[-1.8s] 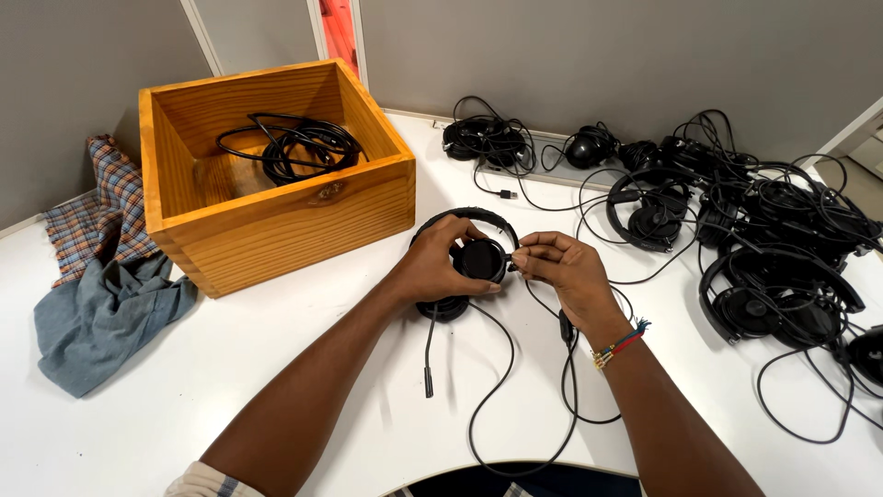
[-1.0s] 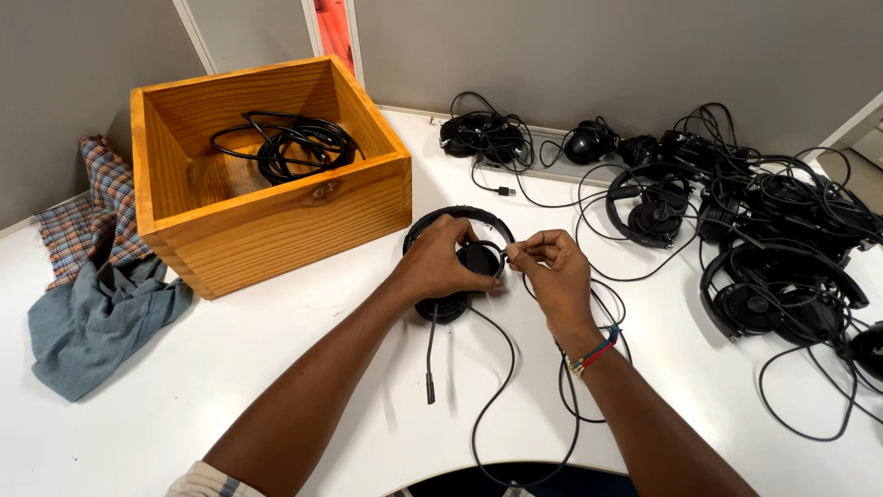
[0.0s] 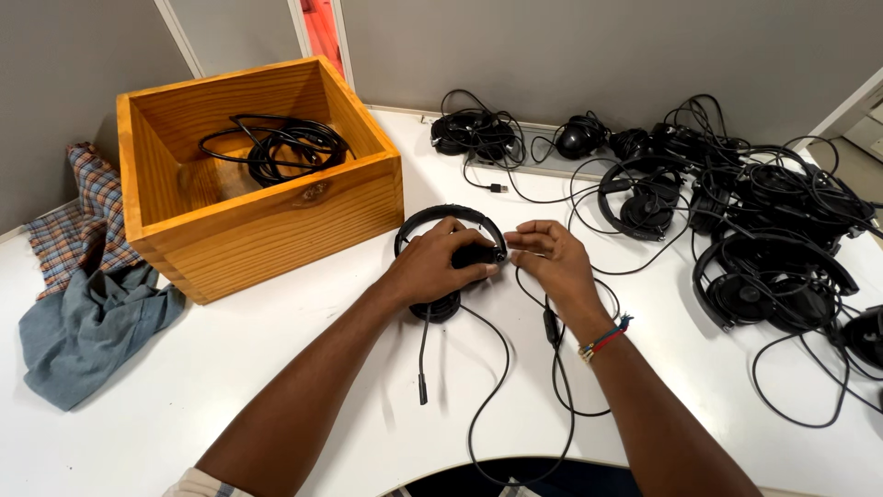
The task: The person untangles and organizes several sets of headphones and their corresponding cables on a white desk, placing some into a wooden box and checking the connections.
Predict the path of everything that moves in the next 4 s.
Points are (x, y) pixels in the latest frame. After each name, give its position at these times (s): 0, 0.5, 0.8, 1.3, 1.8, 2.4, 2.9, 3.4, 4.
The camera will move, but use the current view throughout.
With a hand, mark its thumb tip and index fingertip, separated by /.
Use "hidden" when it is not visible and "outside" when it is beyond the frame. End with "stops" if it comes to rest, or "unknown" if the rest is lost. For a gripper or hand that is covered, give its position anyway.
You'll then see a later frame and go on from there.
left hand: (495, 276)/(488, 248) (494, 274)/(489, 246) (493, 273)/(489, 247) (492, 273)/(486, 248) (490, 269)/(483, 245) (489, 269)/(483, 245) (490, 270)/(485, 245) (496, 276)/(486, 242) (471, 231)/(461, 213)
right hand: (513, 256)/(519, 230) (503, 264)/(499, 244) (510, 252)/(502, 240) (511, 254)/(504, 237) (513, 252)/(506, 235) (508, 255)/(501, 236) (506, 256)/(498, 236) (506, 263)/(498, 242) (486, 266)/(487, 242)

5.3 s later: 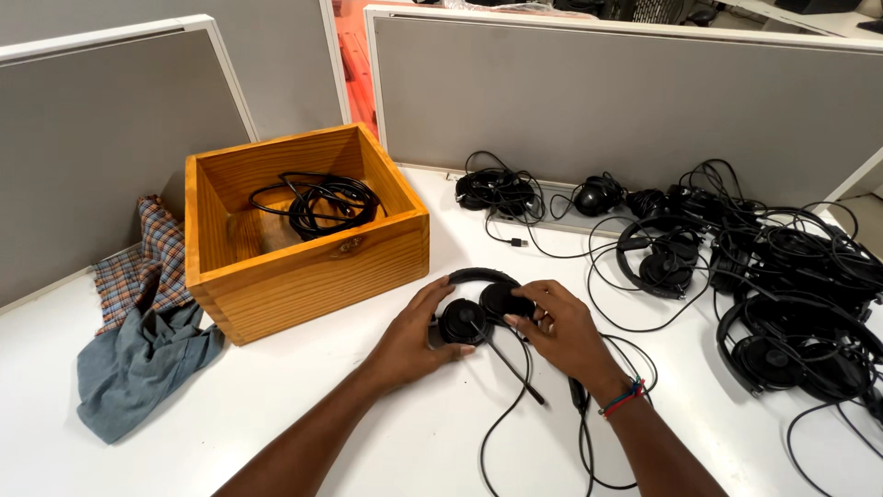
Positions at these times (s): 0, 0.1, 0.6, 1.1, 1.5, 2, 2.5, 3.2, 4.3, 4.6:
black headset with boom microphone: (486, 308) (486, 307) (480, 308) (480, 308) (484, 307) (480, 311) (473, 319) (513, 159) (439, 179) (426, 183)
thick black coiled cable: (324, 204) (324, 204) (324, 204) (324, 204) (324, 204) (324, 204) (324, 204) (324, 204) (324, 204) (329, 187)
left hand: (471, 355)/(455, 290) (474, 350)/(455, 289) (473, 351)/(452, 299) (473, 351)/(446, 300) (470, 351)/(443, 299) (474, 357)/(441, 299) (467, 351)/(434, 283) (453, 330)/(446, 277) (451, 305)/(449, 295) (433, 312)/(432, 313)
right hand: (509, 323)/(513, 296) (512, 319)/(512, 297) (568, 364)/(613, 314) (609, 376)/(625, 342) (610, 359)/(624, 346) (548, 226)/(535, 225) (456, 364)/(476, 300) (500, 144)/(501, 167) (339, 133)/(356, 131) (288, 239)/(294, 196)

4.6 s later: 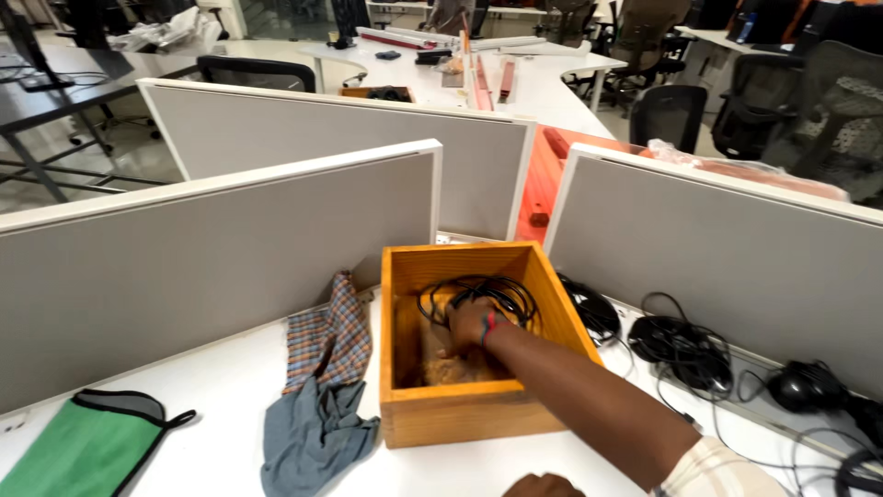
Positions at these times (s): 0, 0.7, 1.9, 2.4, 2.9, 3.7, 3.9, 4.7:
thick black coiled cable: (486, 305) (520, 283) outside outside outside outside outside outside
left hand: outside (531, 443)/(504, 392) (635, 458)/(647, 464) (624, 454)/(638, 461) (639, 496)/(644, 480) (627, 485)/(632, 485) (609, 463)/(617, 479) outside/(629, 462)
right hand: (442, 356)/(453, 308) (527, 284)/(517, 256) (777, 489)/(748, 484) (796, 496)/(769, 491) outside outside outside outside

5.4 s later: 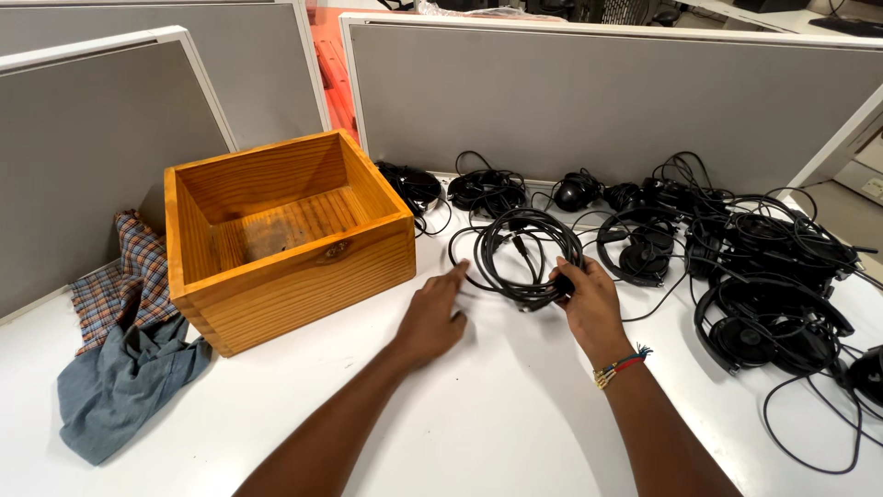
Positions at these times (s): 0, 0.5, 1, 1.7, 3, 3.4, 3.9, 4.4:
thick black coiled cable: (521, 258) (511, 277) (496, 292) (503, 292) (479, 284) (476, 261) (503, 270) (507, 285)
left hand: (464, 315)/(463, 261) (493, 284)/(498, 267) (469, 284)/(498, 198) (467, 285)/(483, 201) (407, 249)/(432, 240) (430, 268)/(435, 273) (504, 329)/(502, 300) (442, 263)/(473, 250)
right hand: (563, 262)/(563, 262) (541, 275)/(538, 268) (535, 273)/(523, 256) (529, 284)/(540, 253) (537, 286)/(529, 286) (471, 316)/(498, 285) (545, 279)/(543, 267) (543, 292)/(541, 272)

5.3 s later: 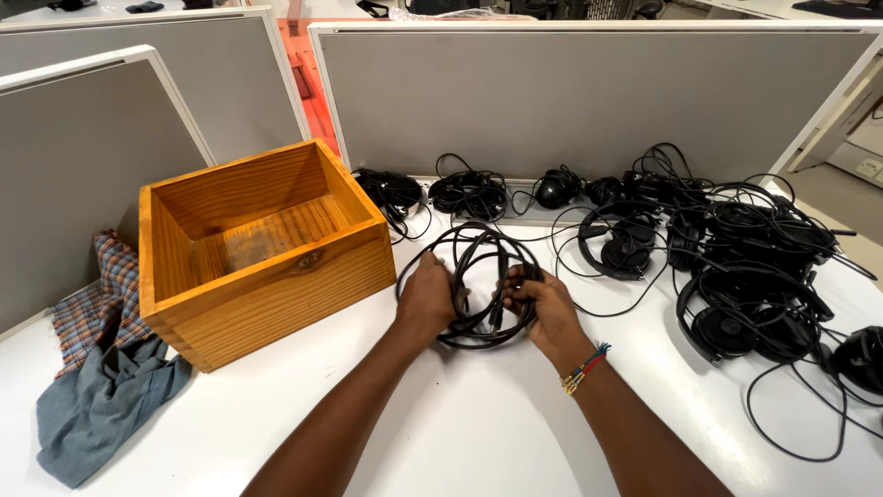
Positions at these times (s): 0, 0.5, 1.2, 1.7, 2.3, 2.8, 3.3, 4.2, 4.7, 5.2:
thick black coiled cable: (476, 286) (474, 287) (488, 283) (505, 281) (492, 282) (489, 295) (489, 299) (497, 301) (472, 349) (493, 350)
left hand: (476, 295)/(453, 291) (476, 309)/(454, 306) (460, 294)/(451, 289) (441, 295)/(433, 291) (412, 286)/(399, 277) (424, 304)/(417, 286) (453, 344)/(455, 326) (482, 362)/(481, 354) (412, 295)/(417, 275) (443, 331)/(431, 328)
right hand: (518, 290)/(512, 276) (517, 287)/(511, 271) (529, 274)/(520, 266) (561, 276)/(554, 266) (577, 254)/(581, 269) (551, 251)/(555, 245) (558, 271)/(553, 254) (476, 317)/(506, 296) (501, 348)/(476, 326) (511, 282)/(518, 284)

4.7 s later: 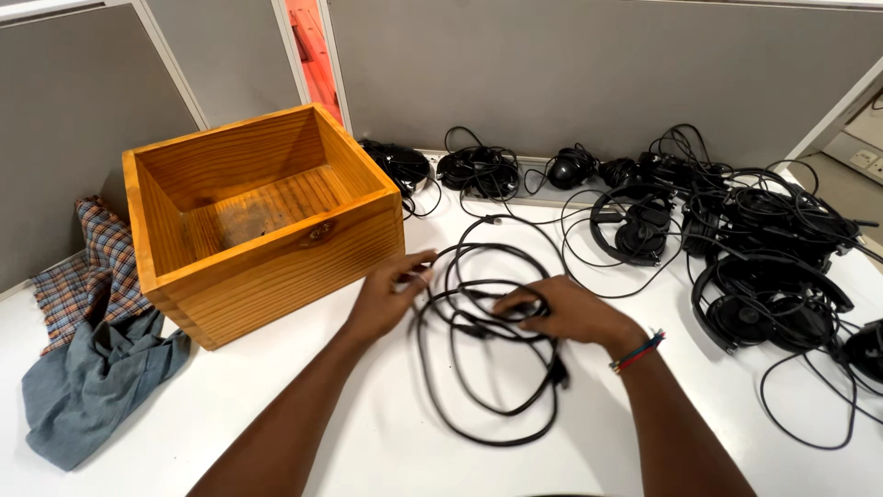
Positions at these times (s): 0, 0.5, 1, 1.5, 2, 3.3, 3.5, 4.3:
thick black coiled cable: (493, 331) (513, 333) (518, 328) (511, 319) (507, 318) (503, 319) (509, 319) (514, 314)
left hand: (432, 274)/(437, 254) (463, 312)/(449, 309) (465, 300)/(450, 298) (452, 291)/(440, 289) (459, 291)/(440, 280) (465, 312)/(466, 299) (465, 311)/(468, 293) (469, 312)/(464, 300)
right hand: (523, 331)/(497, 308) (534, 264)/(540, 266) (532, 262)/(531, 271) (573, 233)/(533, 264) (548, 255)/(547, 256) (584, 238)/(549, 247) (605, 219)/(562, 238) (793, 253)/(760, 246)

